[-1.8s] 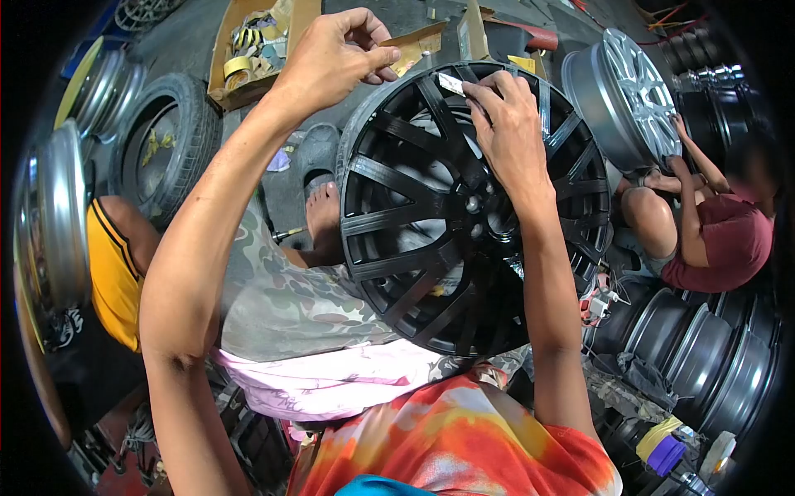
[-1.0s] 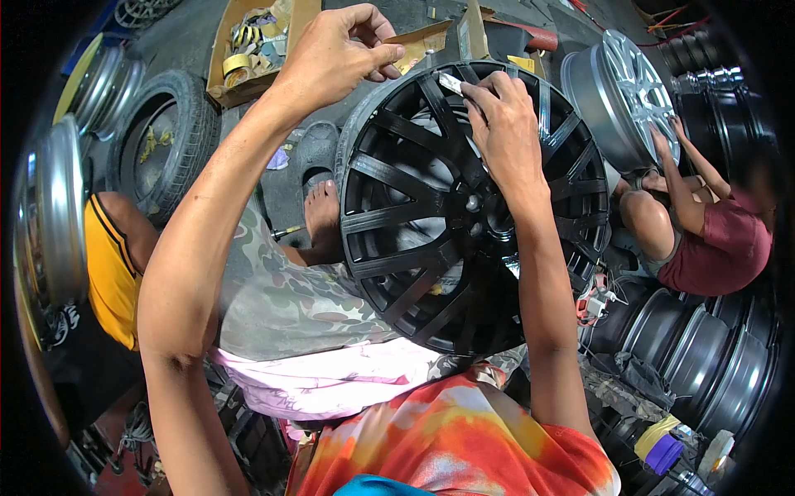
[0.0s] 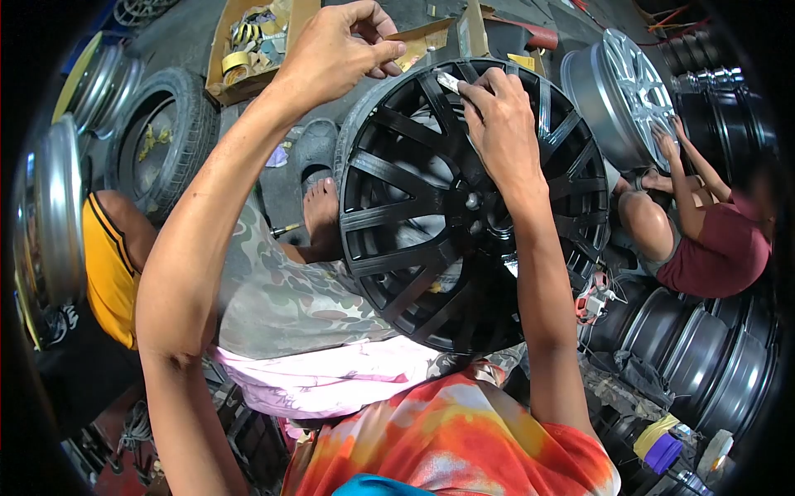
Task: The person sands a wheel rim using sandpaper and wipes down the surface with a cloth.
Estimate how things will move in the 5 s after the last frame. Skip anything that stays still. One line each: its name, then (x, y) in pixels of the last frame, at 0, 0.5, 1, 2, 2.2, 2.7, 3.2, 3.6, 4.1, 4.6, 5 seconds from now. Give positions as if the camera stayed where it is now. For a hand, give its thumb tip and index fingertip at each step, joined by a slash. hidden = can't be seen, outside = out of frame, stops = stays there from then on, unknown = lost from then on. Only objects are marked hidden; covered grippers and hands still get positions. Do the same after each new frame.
yellow taped card: (419, 41) (420, 40) (422, 40) (439, 43) (430, 37) (422, 34) (423, 34) (425, 36) (429, 34) (507, 191) (549, 249)
small metal putty blade: (451, 83) (452, 85) (449, 84) (448, 84) (451, 87) (451, 84) (453, 87) (449, 84) (545, 97) (574, 184) (604, 252)
left hand: (403, 42)/(387, 42) (403, 40)/(390, 40) (403, 41)/(389, 41) (422, 45)/(408, 45) (415, 40)/(401, 39) (407, 35)/(394, 34) (407, 36)/(394, 34) (409, 37)/(397, 36) (418, 38)/(409, 37) (481, 143)/(471, 139) (428, 61)/(440, 52)
right hand: (469, 104)/(463, 84) (466, 104)/(464, 86) (460, 105)/(457, 88) (467, 108)/(461, 86) (471, 111)/(467, 90) (467, 106)/(462, 84) (468, 113)/(464, 88) (463, 108)/(459, 85) (542, 104)/(533, 103) (544, 175)/(536, 179) (579, 239)/(574, 242)

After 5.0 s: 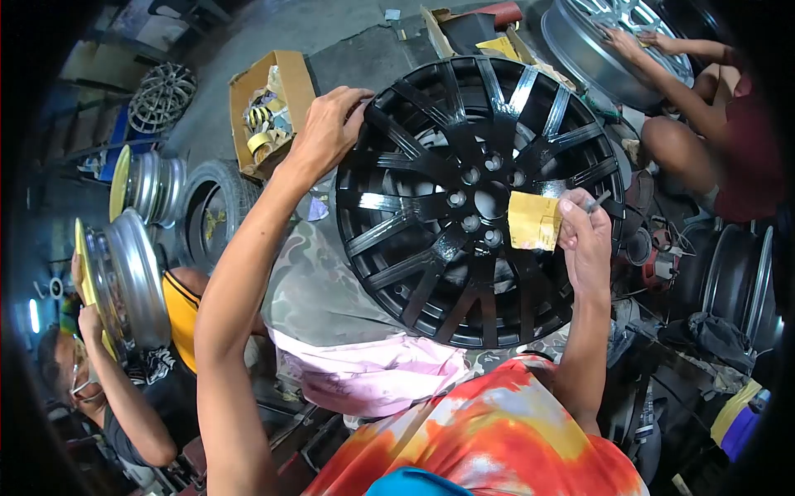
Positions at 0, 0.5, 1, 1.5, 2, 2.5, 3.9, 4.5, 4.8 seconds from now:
yellow taped card: (534, 221) (597, 237) (605, 246) (588, 260) (567, 279) (549, 276) (521, 344) (647, 375) (644, 355)
small metal putty blade: (598, 203) (606, 228) (603, 236) (593, 244) (593, 251) (585, 250) (587, 269) (638, 306) hidden
left hand: (361, 104)/(370, 90) (360, 116)/(378, 97) (362, 114)/(379, 95) (359, 98)/(373, 78) (342, 100)/(343, 94) (369, 108)/(379, 92) (277, 97)/(273, 109) (267, 248)/(295, 247) (364, 302)/(350, 293)
right hand: (563, 199)/(560, 204) (578, 222)/(573, 226) (569, 234)/(566, 240) (557, 243)/(553, 248) (557, 249)/(553, 255) (549, 248)/(544, 253) (551, 265)/(548, 269) (618, 292)/(611, 294) (646, 303)/(638, 308)

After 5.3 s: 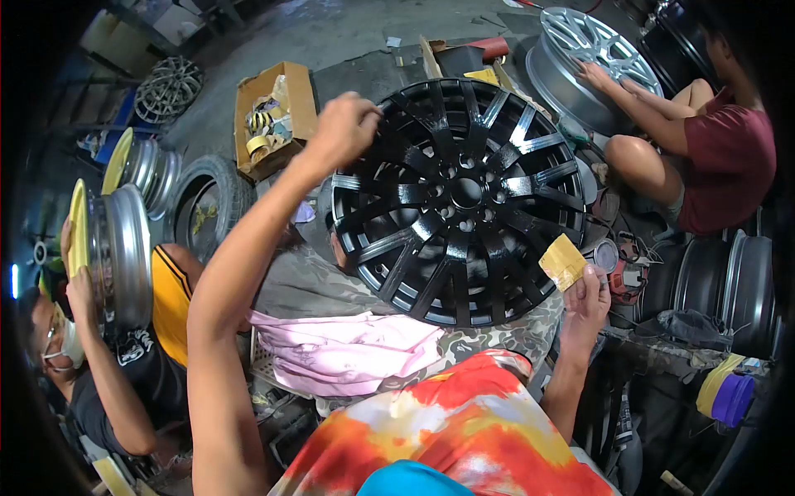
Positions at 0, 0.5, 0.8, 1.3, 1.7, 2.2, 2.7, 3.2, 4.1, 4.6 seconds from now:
yellow taped card: (563, 262) (552, 250) (557, 254) (584, 272) (589, 344) (549, 371) stops
left hand: (377, 114)/(380, 109) (371, 108)/(377, 100) (373, 110)/(378, 104) (324, 79)/(314, 89) (309, 89)/(311, 97) (298, 109)/(298, 125) (313, 115)/(308, 129) (316, 117)/(310, 130) (376, 107)/(360, 103) (385, 105)/(377, 90)
right hand: (591, 265)/(586, 269) (580, 256)/(575, 259) (582, 259)/(577, 263) (605, 279)/(600, 279) (595, 348)/(592, 348) (542, 375)/(540, 378) (522, 383)/(525, 384) (534, 352)/(535, 350) (551, 336)/(541, 328) (551, 334)/(536, 328)

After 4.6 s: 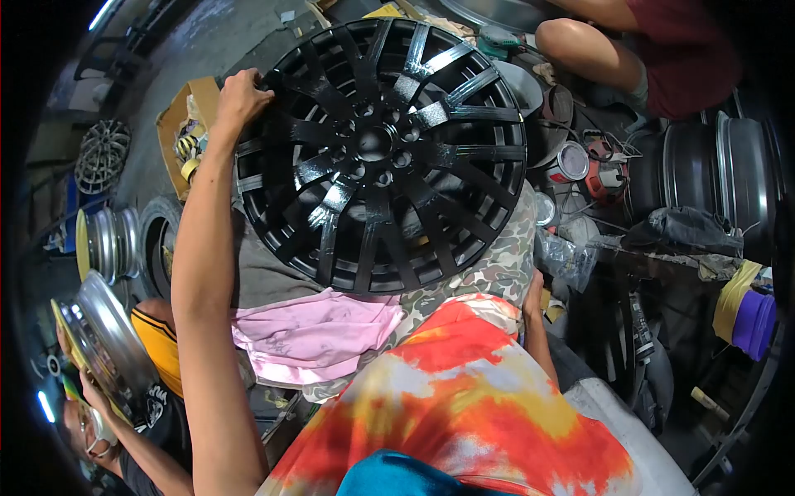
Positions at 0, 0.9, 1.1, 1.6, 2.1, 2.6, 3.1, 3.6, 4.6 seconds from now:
left hand: (269, 88)/(257, 76) (252, 86)/(240, 81) (239, 97)/(233, 95) (238, 115)/(237, 114) (402, 232)/(392, 172) (412, 247)/(395, 191) (406, 242)/(437, 199) (424, 255)/(452, 221) (374, 255)/(385, 229)
right hand: (533, 261)/(516, 258) (551, 241)/(549, 236) (549, 224)/(548, 218) (547, 230)/(546, 224) (587, 252)/(588, 249) (568, 241)/(570, 239) (581, 259)/(579, 257) (521, 254)/(521, 255) (549, 199)/(544, 200)

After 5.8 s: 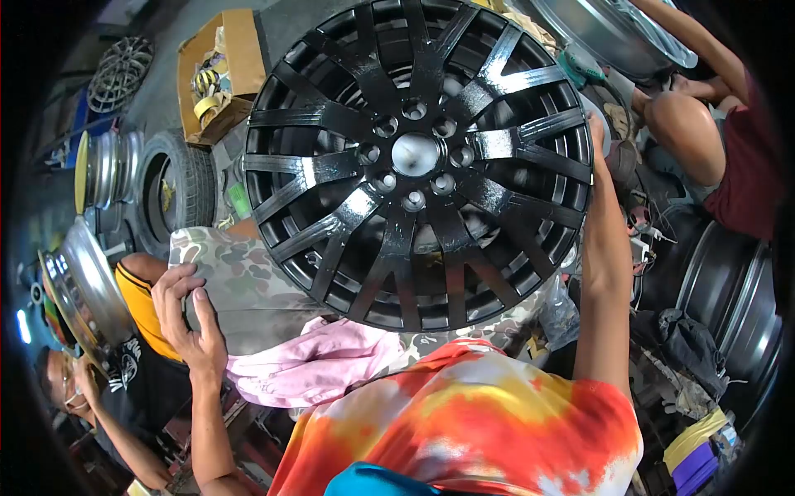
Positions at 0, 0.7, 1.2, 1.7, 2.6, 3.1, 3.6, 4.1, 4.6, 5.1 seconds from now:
pink cloth: (313, 365) (327, 363) (177, 395) (164, 309) (355, 329) (463, 310) (346, 326) (372, 349) (507, 340) (389, 329)
dark gray sandpaper piece: hidden hidden hidden hidden (643, 175) (570, 237) (337, 377) (449, 355) (547, 322) (612, 293)
left hand: (195, 288)/(195, 281) (295, 392)/(276, 388) (108, 437)/(102, 404) (146, 390)/(113, 361) (286, 417)/(253, 308) (472, 368)/(463, 327) (218, 298)/(268, 306) (287, 381)/(321, 363) (491, 414)/(489, 366) (368, 375)/(386, 334)
right hand: (565, 112)/(574, 109) (588, 135)/(589, 127) (592, 135)/(594, 124) (590, 134)/(595, 120) (640, 164)/(638, 160) (434, 350)/(440, 319) (400, 416)/(378, 392) (404, 387)/(406, 375) (476, 366)/(507, 319) (589, 290)/(594, 278)

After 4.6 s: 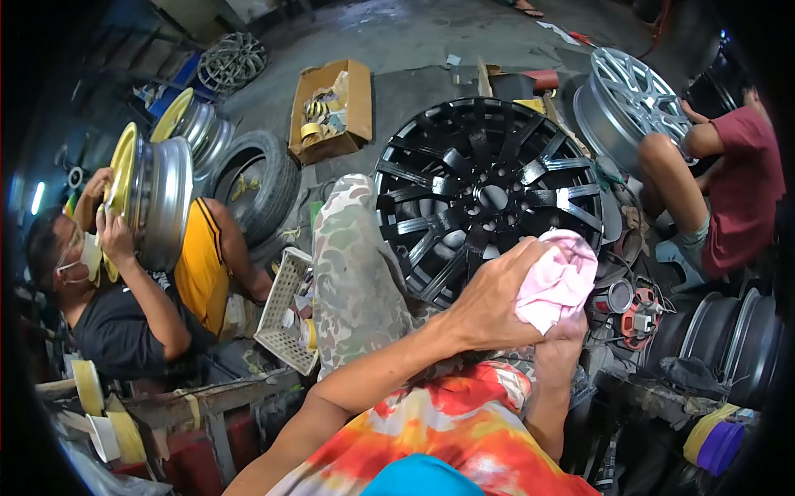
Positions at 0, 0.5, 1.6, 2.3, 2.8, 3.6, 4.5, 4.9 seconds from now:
pink cloth: (555, 280) (493, 260) (509, 330) (474, 309) (472, 297) (466, 295) (458, 294) (457, 291)
dark gray sandpaper piece: (578, 266) (616, 269) (552, 260) (516, 196) (509, 195) (491, 187) (481, 209) (497, 199)
left hand: (553, 311)/(555, 249) (501, 226)/(507, 218) (516, 380)/(541, 355) (501, 349)/(519, 333) (497, 338)/(516, 323) (493, 329)/(513, 316) (485, 333)/(507, 319) (483, 332)/(504, 316)
right hand: (530, 315)/(551, 282) (601, 263)/(604, 262) (544, 253)/(553, 240) (513, 211)/(514, 193) (514, 209)/(512, 190) (496, 206)/(491, 183) (493, 223)/(485, 206) (504, 215)/(496, 197)

